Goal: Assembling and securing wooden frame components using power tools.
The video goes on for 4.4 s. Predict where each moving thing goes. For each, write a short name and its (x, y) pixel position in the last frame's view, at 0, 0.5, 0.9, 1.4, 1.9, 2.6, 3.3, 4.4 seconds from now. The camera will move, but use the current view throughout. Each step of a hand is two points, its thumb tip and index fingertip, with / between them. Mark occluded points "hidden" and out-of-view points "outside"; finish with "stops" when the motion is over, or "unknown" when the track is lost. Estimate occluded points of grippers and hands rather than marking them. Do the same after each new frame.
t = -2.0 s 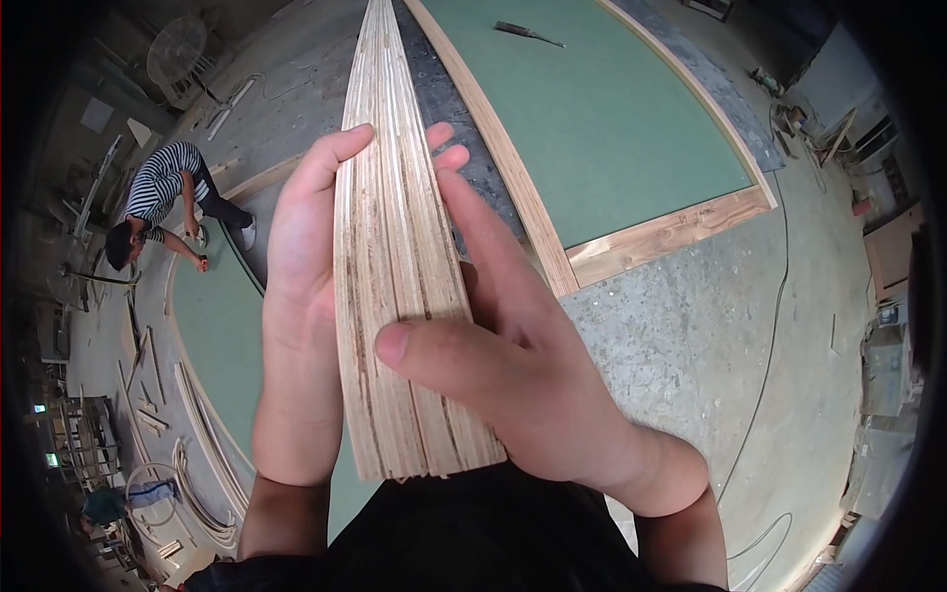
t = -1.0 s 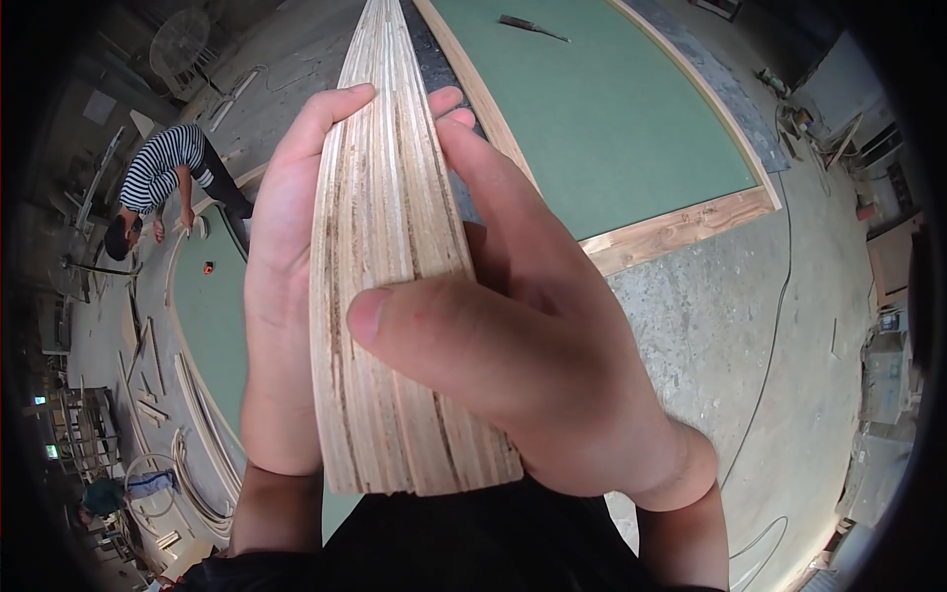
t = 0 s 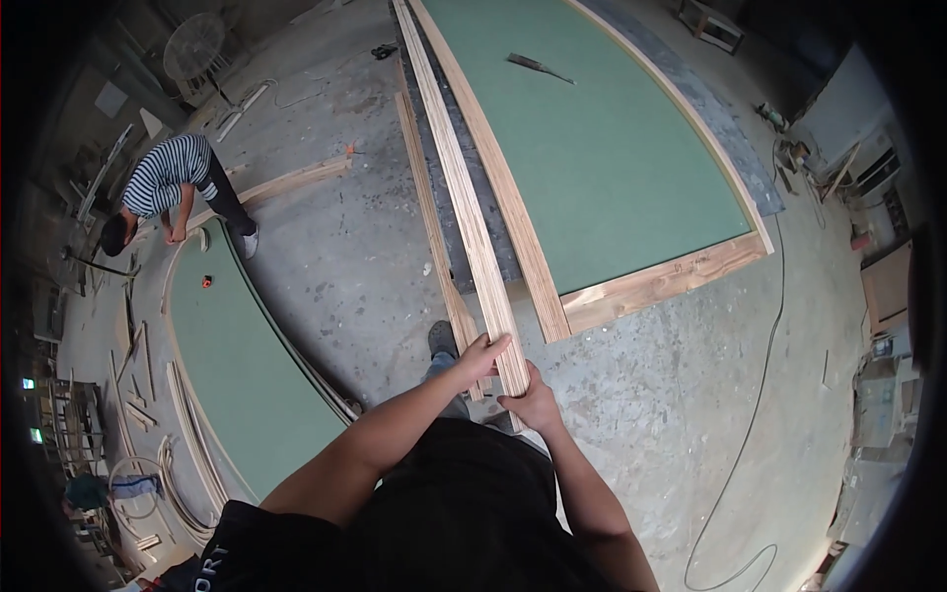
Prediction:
bundle of long plywood strips: (462, 200) (462, 175) (464, 133) (450, 135) (453, 149) (467, 185) (469, 191) (473, 193)
left hand: (506, 335)/(505, 342) (362, 407)/(360, 410) (325, 381)/(329, 384) (339, 241)/(344, 232) (447, 209)/(483, 192) (454, 207)/(480, 189) (454, 204)/(477, 183) (451, 201)/(477, 206)
right hand: (499, 400)/(522, 360) (500, 393)/(526, 366) (503, 319)/(521, 308) (472, 273)/(510, 257) (477, 281)/(506, 306) (477, 267)/(502, 296) (475, 261)/(500, 288) (466, 263)/(503, 286)

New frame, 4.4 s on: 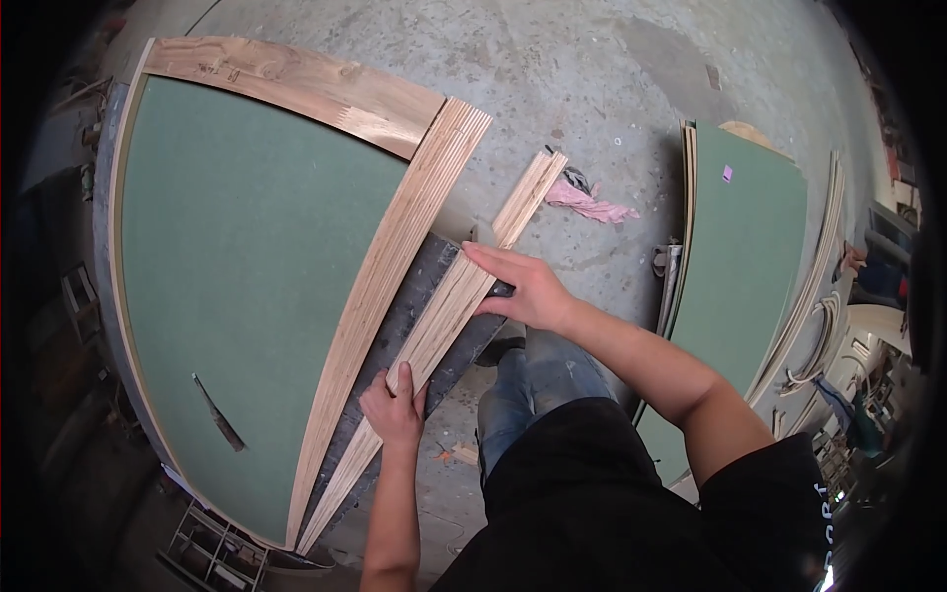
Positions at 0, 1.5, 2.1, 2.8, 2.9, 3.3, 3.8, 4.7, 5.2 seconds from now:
bundle of long plywood strips: (394, 385) (397, 385) (394, 390) (389, 404) (383, 406) (383, 406) (392, 392) (389, 392) (380, 413)
left hand: (423, 383)/(401, 360) (451, 345)/(432, 315) (452, 343)/(433, 310) (460, 340)/(443, 308) (461, 339)/(445, 307) (461, 339)/(445, 306) (457, 340)/(441, 308) (453, 339)/(435, 307) (461, 333)/(441, 302)
right hand: (479, 315)/(466, 248) (502, 255)/(494, 247) (517, 221)/(507, 197) (494, 304)/(479, 235) (497, 304)/(489, 226) (505, 278)/(487, 222) (485, 305)/(470, 245) (480, 303)/(481, 256) (503, 292)/(460, 243)

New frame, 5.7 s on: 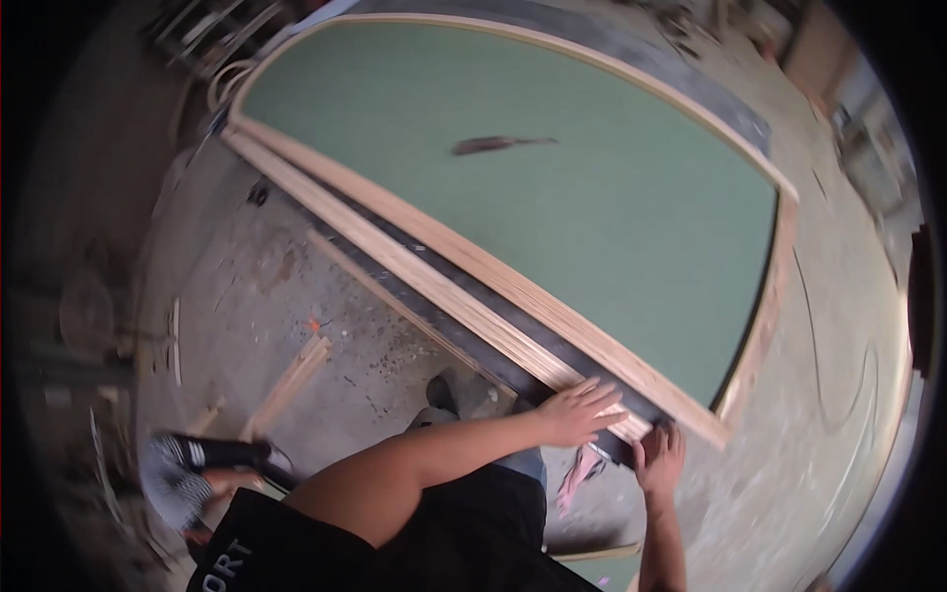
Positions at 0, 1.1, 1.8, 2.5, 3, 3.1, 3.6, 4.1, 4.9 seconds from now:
blue pneumatic nail gun: hidden (230, 112) (230, 112) (230, 112) (225, 144) (225, 153) (223, 224) (256, 369) outside
left hand: (593, 438)/(622, 412) (290, 358)/(294, 357) (227, 210)/(228, 210) (240, 126)/(237, 124) (216, 125)/(213, 119) (211, 134)/(209, 128) (212, 226)/(216, 213) (246, 347)/(255, 351) (529, 477)/(557, 465)
right hand: (637, 443)/(662, 423) (382, 323)/(392, 322) (278, 189)/(285, 191) (220, 253)/(228, 265) (213, 275)/(221, 286) (220, 283)/(227, 294) (216, 262)/(239, 263) (258, 359)/(271, 368) outside

